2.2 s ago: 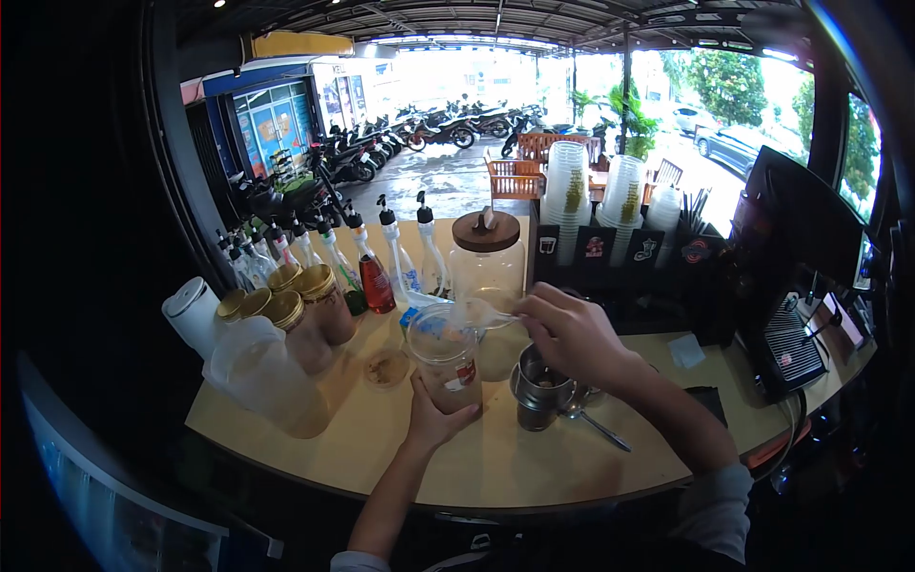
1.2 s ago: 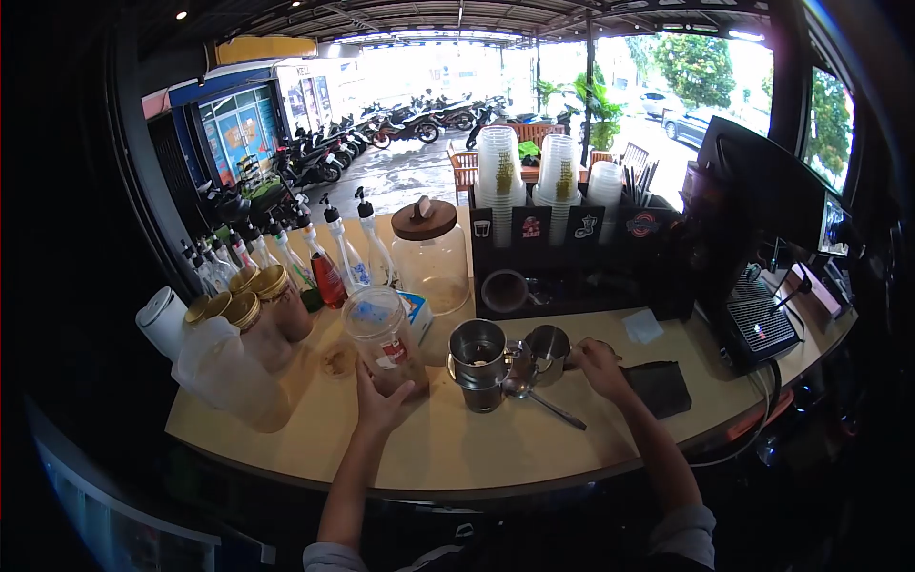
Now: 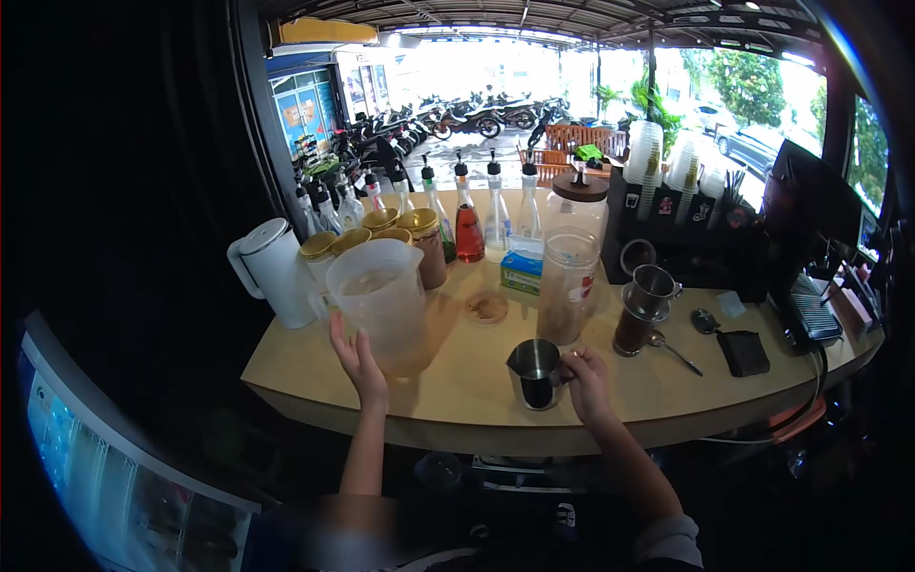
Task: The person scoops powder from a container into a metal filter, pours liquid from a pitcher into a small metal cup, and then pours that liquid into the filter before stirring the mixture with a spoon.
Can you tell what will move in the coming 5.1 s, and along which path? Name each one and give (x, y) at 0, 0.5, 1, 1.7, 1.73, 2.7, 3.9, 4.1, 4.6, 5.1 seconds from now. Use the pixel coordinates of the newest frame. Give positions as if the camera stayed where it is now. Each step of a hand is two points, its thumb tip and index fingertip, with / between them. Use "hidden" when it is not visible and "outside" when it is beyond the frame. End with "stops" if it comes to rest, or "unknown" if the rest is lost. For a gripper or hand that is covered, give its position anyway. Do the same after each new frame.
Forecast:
small steel jug: (536, 373) (493, 351) (505, 330) (527, 334) (528, 334) (532, 343) stops
translucent plastic pitcher: (380, 306) (386, 304) (423, 298) (450, 303) stops
left hand: (364, 324)/(333, 310) (322, 269)/(338, 259) (380, 254)/(389, 241) (424, 256)/(429, 240) (426, 256)/(431, 240) (430, 261)/(435, 244) stops
right hand: (565, 351)/(571, 358) (525, 327)/(534, 337) (536, 309)/(543, 318) (555, 311)/(562, 324) (556, 312)/(563, 325) (561, 325)/(571, 338) stops

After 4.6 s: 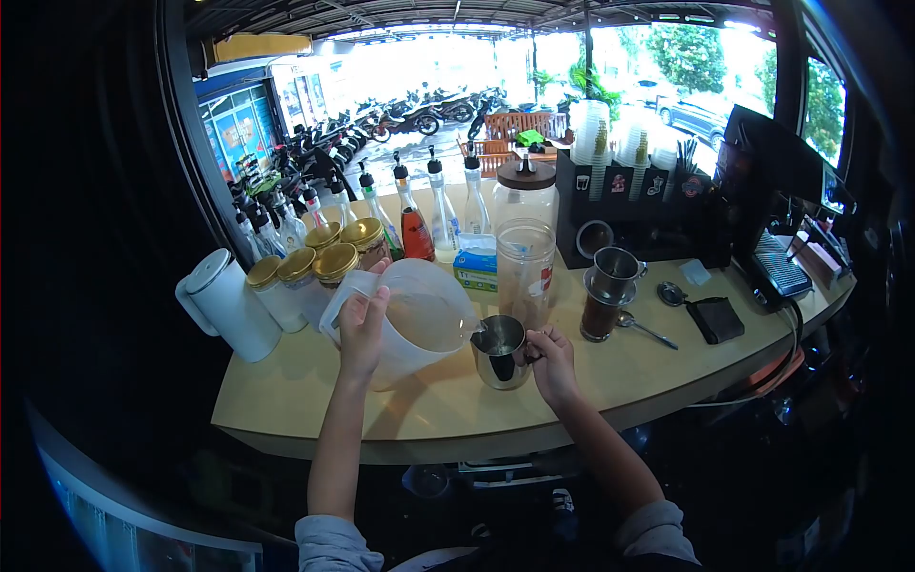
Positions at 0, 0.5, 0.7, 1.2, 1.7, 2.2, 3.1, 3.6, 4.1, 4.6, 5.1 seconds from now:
small steel jug: (500, 352) (498, 350) (493, 347) (461, 333) (441, 337) (514, 343) (679, 258) (655, 236) (648, 229) stops
translucent plastic pitcher: (413, 322) (409, 321) (405, 320) (374, 319) (344, 327) (335, 328) stops
left hand: (382, 286)/(383, 260) (376, 284)/(378, 259) (369, 283)/(372, 259) (323, 284)/(332, 265) (271, 300)/(288, 284) (392, 363)/(359, 343) (629, 298)/(593, 249) (624, 297)/(595, 259) stops
right hand: (529, 328)/(540, 339) (527, 327)/(539, 339) (522, 323)/(534, 335) (494, 308)/(505, 318) (474, 307)/(487, 321) (552, 314)/(562, 326) (694, 237)/(703, 240) (671, 214)/(681, 216) (661, 210)/(671, 208) stops

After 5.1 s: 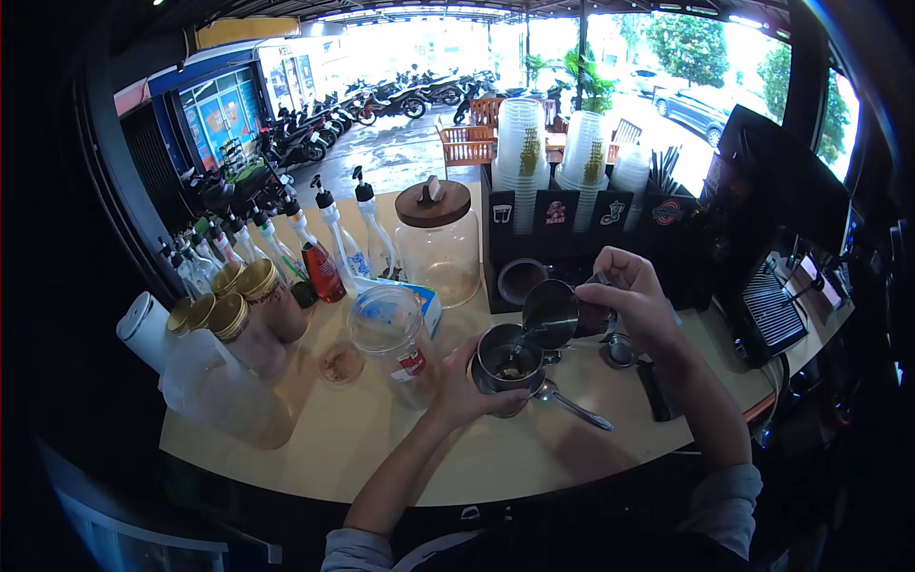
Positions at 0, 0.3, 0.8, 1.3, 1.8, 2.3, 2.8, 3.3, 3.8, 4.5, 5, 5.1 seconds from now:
small steel jug: (558, 313) (564, 313) (564, 310) (560, 301) (568, 299) (558, 298) (568, 311) (574, 296) (577, 337) stops
metal spoon: (572, 405) (572, 405) (572, 405) (572, 405) (572, 405) (572, 405) (572, 405) (572, 405) (572, 405) (567, 404) (573, 337) (558, 337)
right hand: (578, 286)/(599, 280) (584, 286)/(604, 280) (584, 279)/(604, 276) (579, 272)/(600, 269) (585, 269)/(606, 266) (572, 268)/(595, 264) (583, 278)/(607, 273) (592, 263)/(610, 267) (592, 311)/(602, 319) (586, 414)/(595, 406) (635, 365)/(638, 360) (607, 358)/(606, 353)

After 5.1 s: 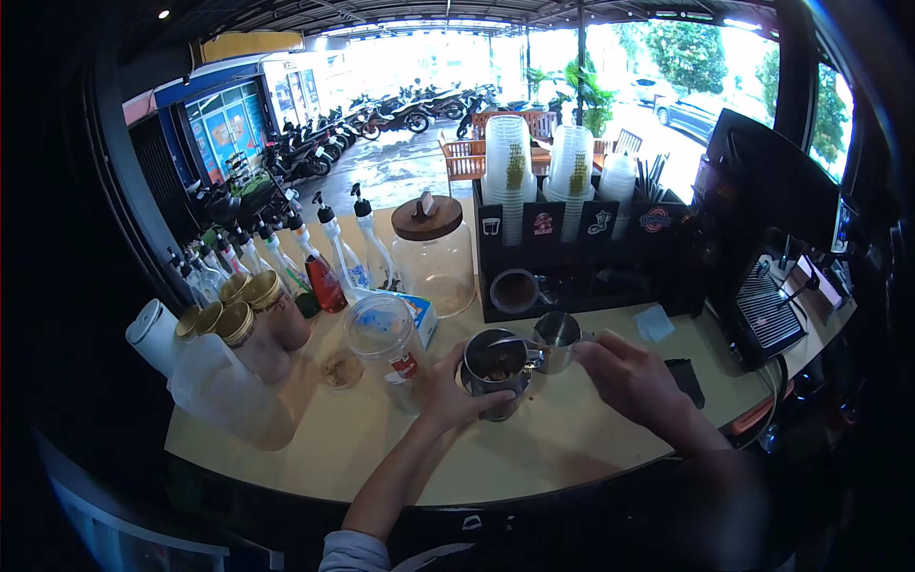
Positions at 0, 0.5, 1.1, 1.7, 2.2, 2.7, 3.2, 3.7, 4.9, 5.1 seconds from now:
metal spoon: (538, 340) (504, 356) (517, 353) (518, 350) (525, 355) (529, 355) (528, 353) (553, 335) (542, 315) (543, 311)
left hand: (511, 392)/(488, 339) (512, 392)/(486, 336) (513, 393)/(486, 336) (513, 393)/(486, 336) (513, 385)/(488, 326) (509, 382)/(492, 314) (509, 384)/(503, 308) (506, 384)/(507, 314) stops
right hand: (584, 360)/(583, 354) (522, 374)/(519, 361) (533, 376)/(525, 357) (537, 367)/(528, 351) (541, 377)/(536, 362) (545, 386)/(532, 363) (548, 384)/(536, 358) (568, 331)/(551, 335) (544, 303)/(536, 317) (543, 296)/(536, 311)

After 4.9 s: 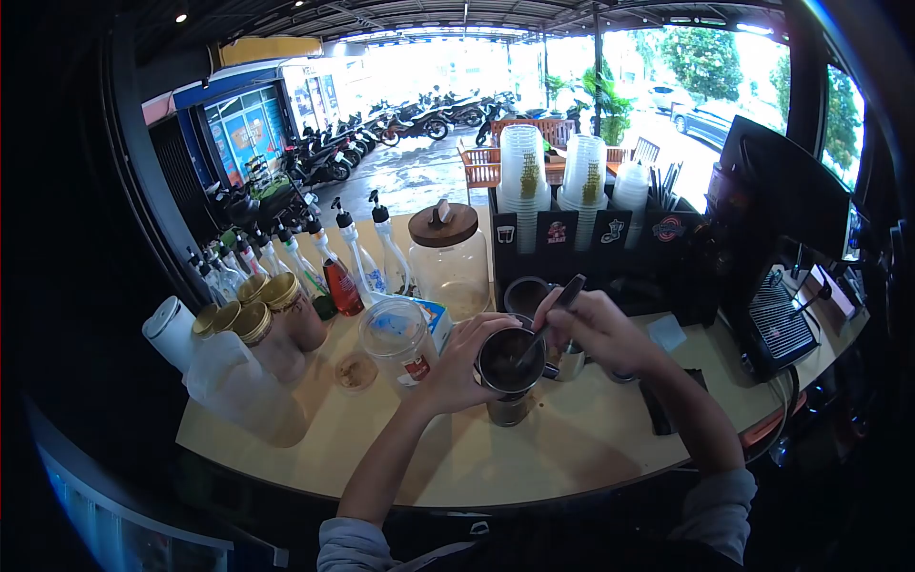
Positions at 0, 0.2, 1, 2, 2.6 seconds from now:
metal spoon: (549, 320) (550, 316) (544, 332) (539, 300) (542, 320)
right hand: (552, 309)/(544, 323) (552, 303)/(545, 317) (549, 312)/(539, 324) (535, 296)/(535, 310) (542, 306)/(537, 321)

